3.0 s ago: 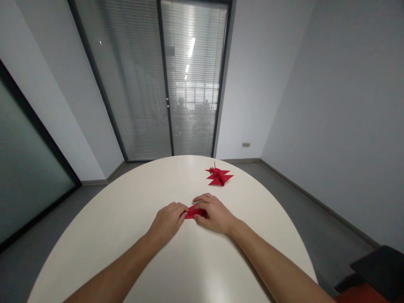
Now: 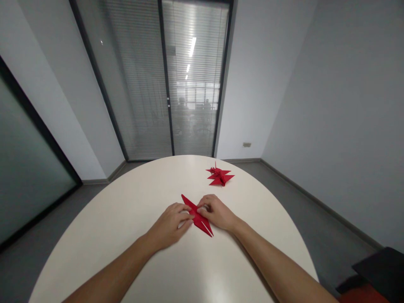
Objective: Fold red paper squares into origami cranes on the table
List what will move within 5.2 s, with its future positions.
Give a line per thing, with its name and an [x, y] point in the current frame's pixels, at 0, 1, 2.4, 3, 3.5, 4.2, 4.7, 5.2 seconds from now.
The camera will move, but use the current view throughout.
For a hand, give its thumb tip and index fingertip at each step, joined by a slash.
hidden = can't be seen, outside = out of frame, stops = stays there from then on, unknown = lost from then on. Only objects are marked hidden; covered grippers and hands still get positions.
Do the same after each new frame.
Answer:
red origami paper: [197, 216] [196, 220] [197, 220] [194, 207] [194, 210] [192, 207] stops
left hand: [191, 220]/[196, 221] [190, 222]/[191, 208] [191, 220]/[189, 216] [189, 210]/[190, 208] [185, 209]/[190, 209] [188, 216]/[192, 216] [188, 215]/[191, 210] [188, 215]/[191, 207]
right hand: [198, 209]/[197, 210] [200, 213]/[199, 213] [200, 215]/[201, 216] [197, 207]/[197, 195] [198, 208]/[195, 208] [199, 214]/[195, 214] [198, 212]/[196, 211] [198, 212]/[192, 206]

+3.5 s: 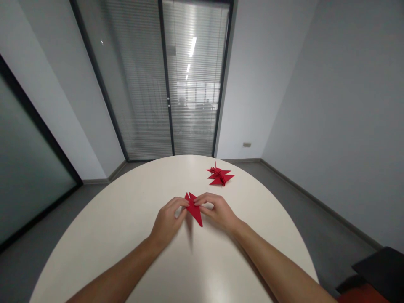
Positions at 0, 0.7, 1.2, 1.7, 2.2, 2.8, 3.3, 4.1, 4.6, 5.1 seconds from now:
red origami paper: [194, 209] [192, 206] [192, 206] [191, 206] [191, 206] [191, 205] [192, 204] [191, 201] stops
left hand: [185, 208]/[189, 208] [188, 215]/[192, 215] [187, 214]/[191, 209] [188, 214]/[191, 207] [189, 214]/[191, 209] [188, 213]/[187, 201] [188, 212]/[189, 200] [190, 206]/[190, 204] [190, 204]/[186, 200] [191, 205]/[186, 202]
right hand: [197, 207]/[195, 207] [199, 213]/[195, 214] [198, 211]/[196, 210] [198, 211]/[191, 206] [194, 213]/[190, 210] [197, 213]/[193, 195] [196, 211]/[191, 193] [195, 202]/[195, 201] [195, 202]/[197, 201] [187, 215]/[192, 202]

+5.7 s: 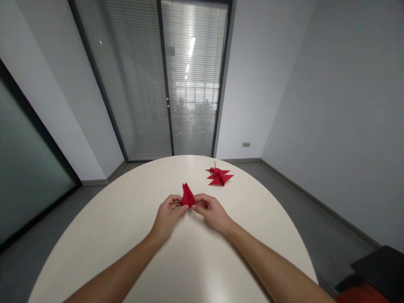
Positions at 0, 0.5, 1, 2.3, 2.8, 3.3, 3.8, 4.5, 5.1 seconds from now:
red origami paper: [188, 198] [190, 203] [190, 201] [191, 206] [191, 205] [191, 204] [190, 206] stops

